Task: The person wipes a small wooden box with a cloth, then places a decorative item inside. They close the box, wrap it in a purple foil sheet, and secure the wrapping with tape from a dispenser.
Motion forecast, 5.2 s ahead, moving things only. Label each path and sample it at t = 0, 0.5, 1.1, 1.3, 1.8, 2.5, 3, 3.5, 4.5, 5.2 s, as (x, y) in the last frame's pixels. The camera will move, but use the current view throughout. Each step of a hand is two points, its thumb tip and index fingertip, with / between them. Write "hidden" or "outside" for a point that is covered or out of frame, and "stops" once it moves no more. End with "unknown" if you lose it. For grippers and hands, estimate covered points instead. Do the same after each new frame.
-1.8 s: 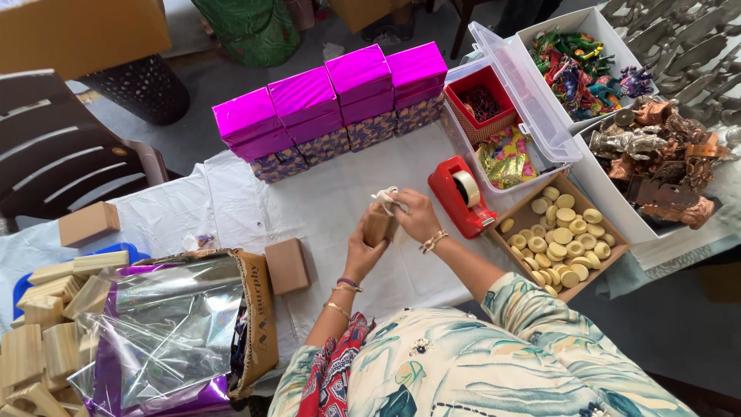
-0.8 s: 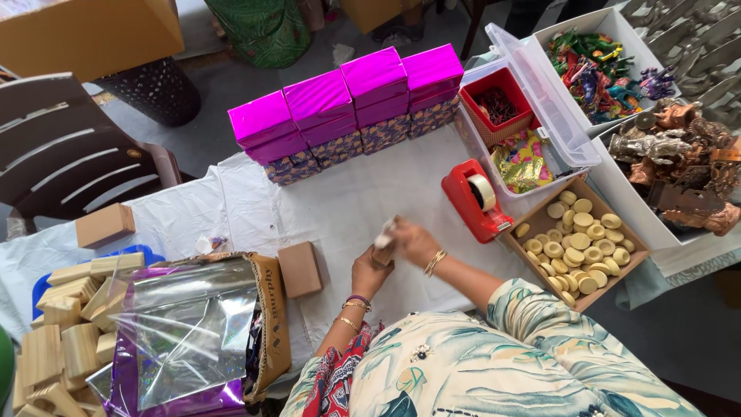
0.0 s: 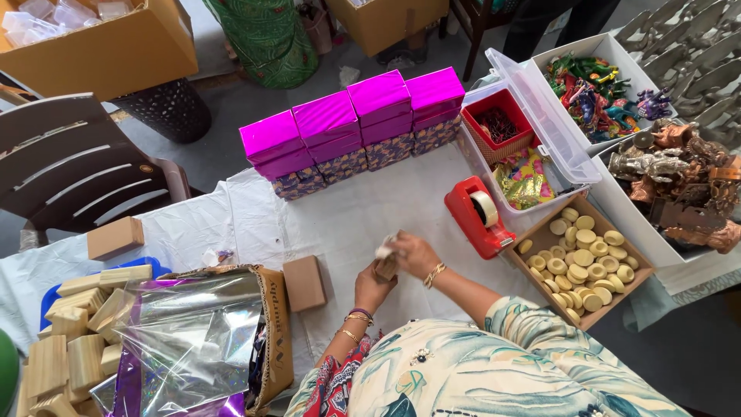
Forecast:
small wooden box: (387, 264) (388, 265) (392, 260) (397, 251) (395, 255) (398, 250) (391, 265) (381, 244) (388, 240) (381, 252)
small white cloth: (386, 248) (388, 248) (396, 236) (381, 263) (386, 257) (378, 267) (387, 258) (371, 259) (416, 245) (402, 235)
left hand: (398, 277)/(387, 259) (398, 278)/(389, 265) (399, 277)/(388, 257) (397, 278)/(387, 262) (399, 280)/(389, 265) (398, 280)/(388, 266) (397, 283)/(386, 265) (384, 270)/(351, 248) (391, 263)/(371, 226) (394, 268)/(363, 239)
right hand: (394, 256)/(386, 246) (399, 254)/(387, 247) (405, 246)/(396, 237) (394, 266)/(383, 258) (396, 264)/(386, 256) (394, 264)/(383, 257) (400, 261)/(389, 253) (385, 253)/(375, 245) (416, 241)/(416, 232) (406, 237)/(402, 226)

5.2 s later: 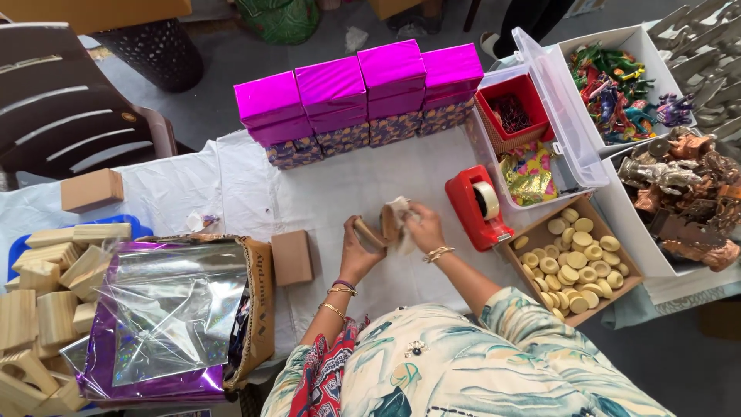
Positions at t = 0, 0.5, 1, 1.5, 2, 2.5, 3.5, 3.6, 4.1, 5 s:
small wooden box: (376, 231) (360, 241) (363, 243) (363, 241) (368, 237) (365, 240) (390, 251) stops
small white cloth: (399, 215) (363, 221) (367, 230) (378, 226) (388, 230) (380, 235) (380, 265) (378, 260) (381, 228) (388, 233)
left hand: (388, 249)/(358, 215) (380, 253)/(349, 222) (381, 255)/(353, 224) (382, 256)/(351, 223) (383, 255)/(354, 222) (383, 256)/(352, 224) (407, 279)/(390, 255) (404, 278)/(391, 258) (395, 277)/(379, 247) (394, 277)/(367, 244)
right hand: (403, 219)/(401, 207) (371, 228)/(368, 218) (374, 233)/(371, 223) (383, 231)/(383, 221) (389, 237)/(384, 226) (384, 239)/(378, 227) (393, 266)/(378, 260) (392, 260)/(376, 255) (388, 238)/(378, 228) (389, 235)/(385, 227)

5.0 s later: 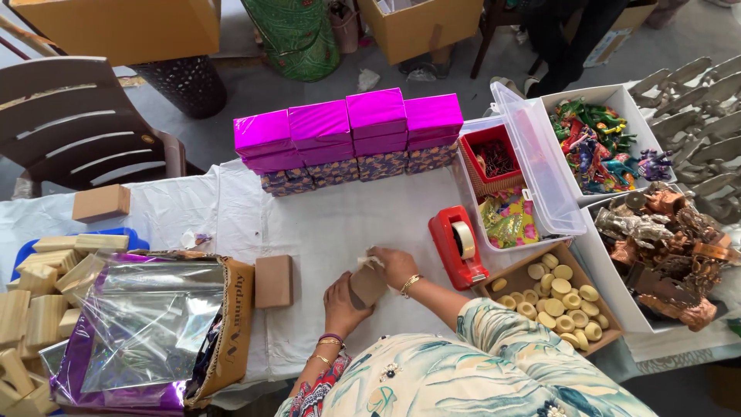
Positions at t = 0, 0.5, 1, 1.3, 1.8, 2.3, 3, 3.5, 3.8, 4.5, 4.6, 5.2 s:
small wooden box: (368, 285) (371, 282) (370, 282) (370, 277) (371, 276) (373, 276) (375, 270) (372, 273) (371, 276) (372, 276) (371, 280) (377, 273)
small white cloth: (369, 263) (375, 259) (371, 263) (371, 272) (375, 265) (382, 262) (359, 291) (371, 283) (362, 277) (382, 261) (371, 263) (357, 293)
right hand: (370, 265)/(367, 257) (378, 265)/(375, 255) (375, 268)/(371, 258) (378, 279)/(373, 269) (383, 274)/(377, 263) (383, 271)/(381, 261) (369, 290)/(364, 276) (377, 285)/(373, 275) (368, 282)/(363, 269) (385, 269)/(383, 260) (375, 267)/(374, 257) (369, 295)/(363, 283)

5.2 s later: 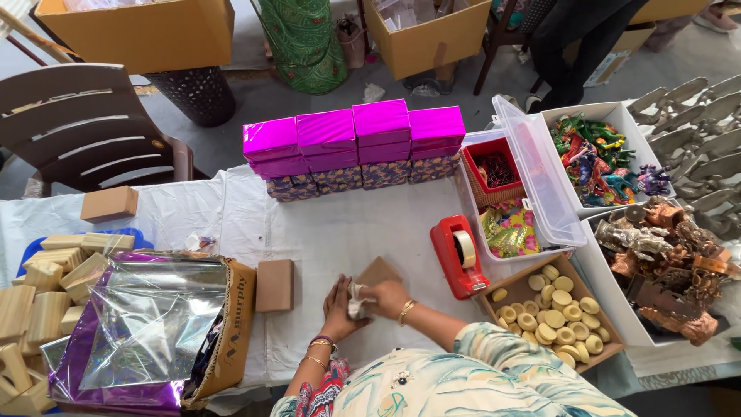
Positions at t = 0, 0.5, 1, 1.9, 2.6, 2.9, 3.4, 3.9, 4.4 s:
small white cloth: (357, 301) (368, 293) (378, 278) (374, 276) (357, 289) (384, 267) (376, 265) (368, 278) (362, 296)
right hand: (368, 303)/(363, 291) (375, 298)/(370, 286) (381, 291)/(378, 278) (380, 287)/(374, 276) (372, 283)/(366, 270) (385, 277)/(382, 267) (381, 269)/(380, 260) (376, 279)/(372, 270) (372, 298)/(369, 288)

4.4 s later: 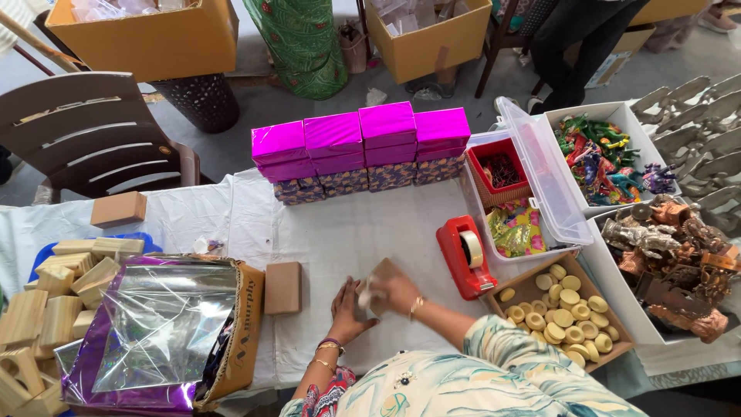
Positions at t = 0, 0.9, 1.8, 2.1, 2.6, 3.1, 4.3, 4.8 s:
small wooden box: (382, 285) (392, 274) (369, 245) (371, 250) (374, 250) (385, 267) (396, 256) (396, 256)
small white cloth: (368, 295) (410, 252) (379, 231) (422, 247) (462, 282) (462, 282) (462, 282) (486, 291)
left hand: (378, 322)/(358, 279) (387, 294)/(372, 267) (368, 264)/(358, 247) (363, 260)/(354, 247) (374, 275)/(355, 241) (370, 277)/(362, 254) (363, 284)/(351, 257) (357, 286)/(349, 263)
right hand: (379, 298)/(375, 288) (411, 260)/(411, 249) (388, 242)/(385, 240) (426, 254)/(424, 246) (411, 296)/(411, 252) (395, 292)/(396, 252) (473, 304)/(469, 297) (486, 299)/(496, 288)

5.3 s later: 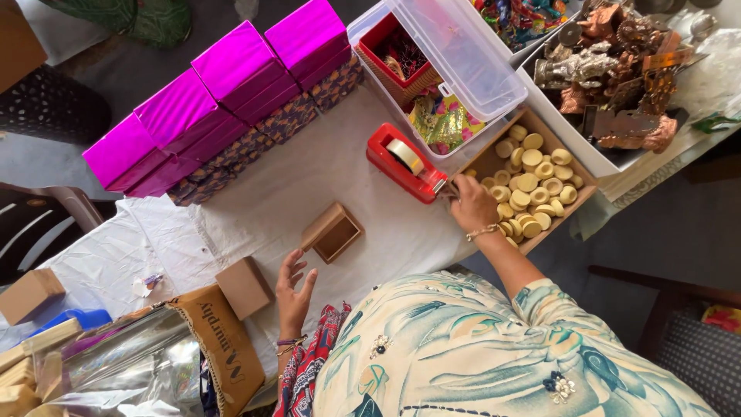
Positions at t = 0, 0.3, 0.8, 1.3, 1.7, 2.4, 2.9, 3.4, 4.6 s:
shiny gold-green pouch: (441, 124) (441, 124) (441, 124) (441, 124) (387, 179) (336, 217) (297, 270) (304, 262) (313, 247)
left hand: (315, 271)/(297, 251) (317, 272)/(300, 253) (327, 275)/(311, 255) (323, 279)/(308, 260) (336, 262)/(324, 241) (309, 240)/(313, 231) (264, 284)/(269, 271) (285, 272)/(280, 263) (317, 239)/(294, 228)
right hand: (453, 199)/(453, 183) (442, 200)/(450, 171) (444, 188)/(435, 178) (441, 146)/(451, 134) (391, 200)/(393, 195) (375, 196)/(371, 190) (407, 59)/(407, 52) (406, 68)/(413, 54) (370, 121)/(362, 130)

